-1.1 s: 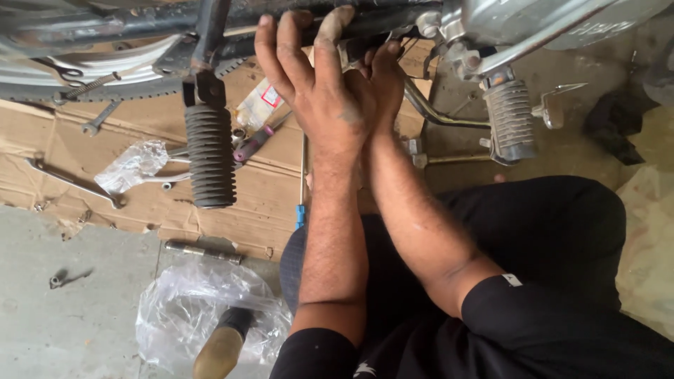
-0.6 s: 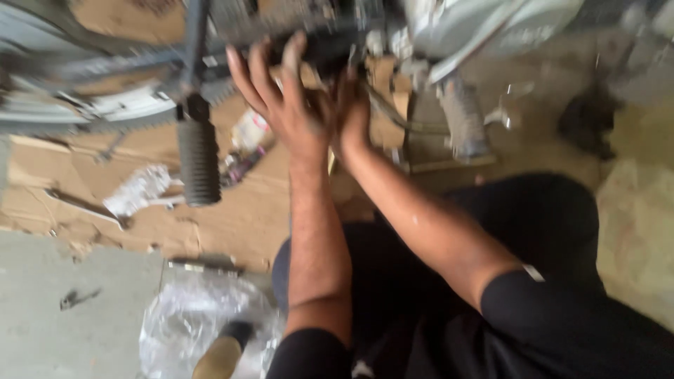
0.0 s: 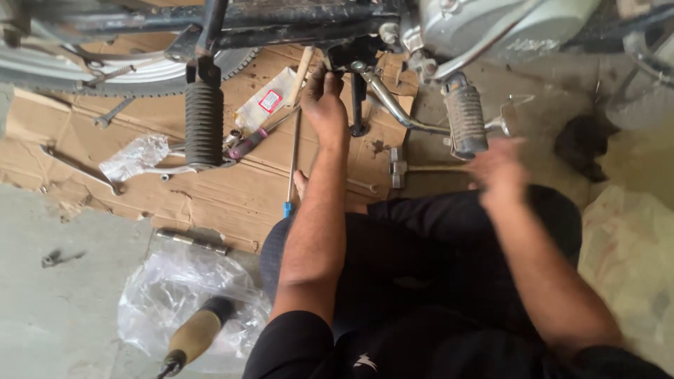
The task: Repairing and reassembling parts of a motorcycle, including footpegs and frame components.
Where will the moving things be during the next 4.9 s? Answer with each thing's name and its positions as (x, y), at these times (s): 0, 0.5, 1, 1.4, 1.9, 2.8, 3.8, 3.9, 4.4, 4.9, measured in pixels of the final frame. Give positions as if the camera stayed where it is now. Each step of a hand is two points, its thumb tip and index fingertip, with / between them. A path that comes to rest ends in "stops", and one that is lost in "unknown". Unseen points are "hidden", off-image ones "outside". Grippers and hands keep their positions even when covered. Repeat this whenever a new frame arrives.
chrome brake pedal lever: (409, 122) (412, 128) (417, 130) (416, 132) (418, 129) (429, 133) (430, 125) (429, 127) (428, 130) (429, 119)
thin metal brake rod with spring: (128, 69) (128, 69) hidden hidden hidden hidden (229, 70) (234, 68) (229, 67) (222, 65)
left hand: (329, 73)/(326, 59) (298, 68)/(290, 51) (291, 64)/(285, 52) (267, 75)/(277, 51) (250, 69)/(261, 50) (236, 58)/(244, 60) (221, 55)/(209, 42) (226, 55)/(214, 43) (223, 71)/(228, 59) (276, 92)/(263, 82)
right hand: (508, 144)/(484, 145) (510, 119)/(511, 118) (517, 125)/(519, 117) (515, 123)/(522, 109) (516, 117)/(522, 100) (521, 118)/(518, 97) (523, 114)/(517, 101) (521, 114)/(516, 101) (523, 122)/(528, 110) (519, 128)/(508, 120)

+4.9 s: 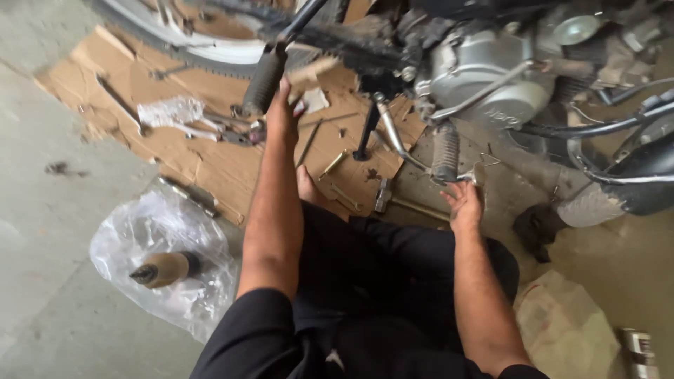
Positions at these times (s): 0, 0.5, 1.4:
chrome brake pedal lever: (403, 154) (419, 143) (431, 133)
left hand: (287, 85)/(280, 79) (343, 138)/(328, 126) (343, 139)/(330, 130)
right hand: (472, 182)/(466, 176) (498, 158)/(486, 155) (514, 140)/(510, 140)

